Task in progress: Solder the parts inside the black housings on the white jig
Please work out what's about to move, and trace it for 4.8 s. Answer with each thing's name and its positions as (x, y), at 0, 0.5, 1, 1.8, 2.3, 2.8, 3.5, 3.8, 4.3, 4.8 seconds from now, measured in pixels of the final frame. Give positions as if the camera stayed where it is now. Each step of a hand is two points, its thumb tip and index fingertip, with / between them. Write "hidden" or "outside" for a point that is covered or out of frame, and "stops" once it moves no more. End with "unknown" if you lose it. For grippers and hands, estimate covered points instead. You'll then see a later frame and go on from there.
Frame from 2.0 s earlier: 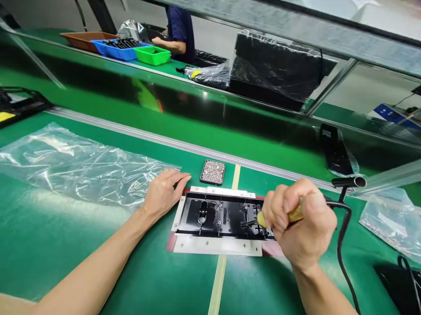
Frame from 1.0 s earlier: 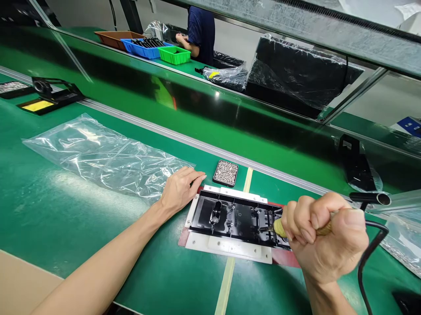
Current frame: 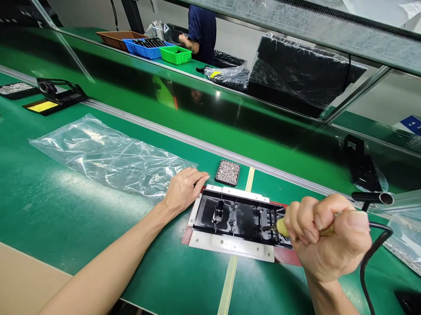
left hand: (207, 177)/(208, 177) (207, 175)/(208, 175) (229, 214)/(214, 209) (229, 207)/(213, 210) (228, 206)/(213, 209) (227, 204)/(214, 209) stops
right hand: (348, 204)/(323, 231) (345, 204)/(322, 231) (343, 202)/(322, 229) (345, 206)/(322, 232) (342, 207)/(323, 233) (342, 207)/(322, 233) (341, 207)/(320, 234) (339, 209)/(318, 233) (342, 207)/(320, 233) (342, 207)/(321, 235)

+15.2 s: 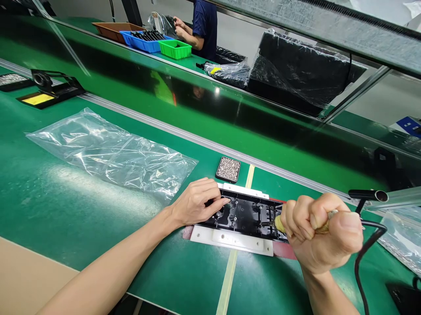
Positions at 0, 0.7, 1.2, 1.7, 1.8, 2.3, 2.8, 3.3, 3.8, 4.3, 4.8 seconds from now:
left hand: (227, 198)/(213, 205) (227, 199)/(214, 205) (228, 200)/(216, 202) (230, 210)/(230, 206) stops

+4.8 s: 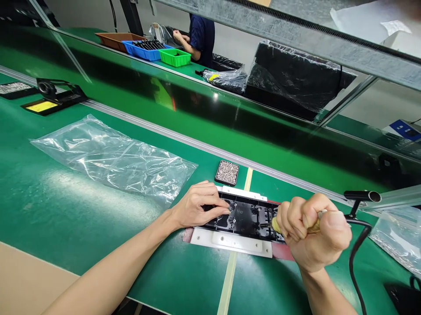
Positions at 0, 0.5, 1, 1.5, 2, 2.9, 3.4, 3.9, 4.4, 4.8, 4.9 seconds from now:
yellow-handled soldering iron: (278, 224) (276, 224) (282, 223) (283, 201) (304, 201) (297, 215) (282, 219) (278, 220) (275, 222) stops
right hand: (325, 204)/(308, 228) (328, 207)/(309, 230) (351, 211)/(325, 231) (346, 168)/(320, 196) (369, 175)/(353, 192) (359, 189)/(349, 215) (339, 189)/(328, 220) (342, 198)/(322, 227) (343, 205)/(320, 230) (345, 206)/(320, 232) (341, 206)/(319, 231)

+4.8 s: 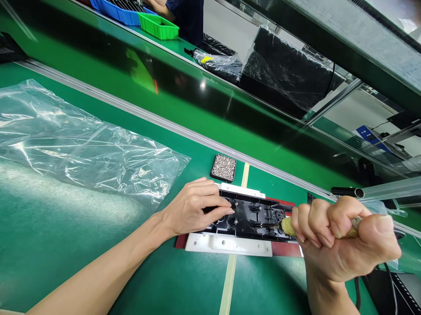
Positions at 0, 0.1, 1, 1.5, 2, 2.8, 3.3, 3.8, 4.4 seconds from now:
right hand: (382, 213)/(341, 237) (377, 213)/(340, 237) (381, 213)/(339, 239) (378, 212)/(338, 237) (377, 213)/(338, 239) (389, 221)/(353, 241) (383, 238)/(359, 253) (361, 201)/(337, 228) (364, 208)/(337, 235)

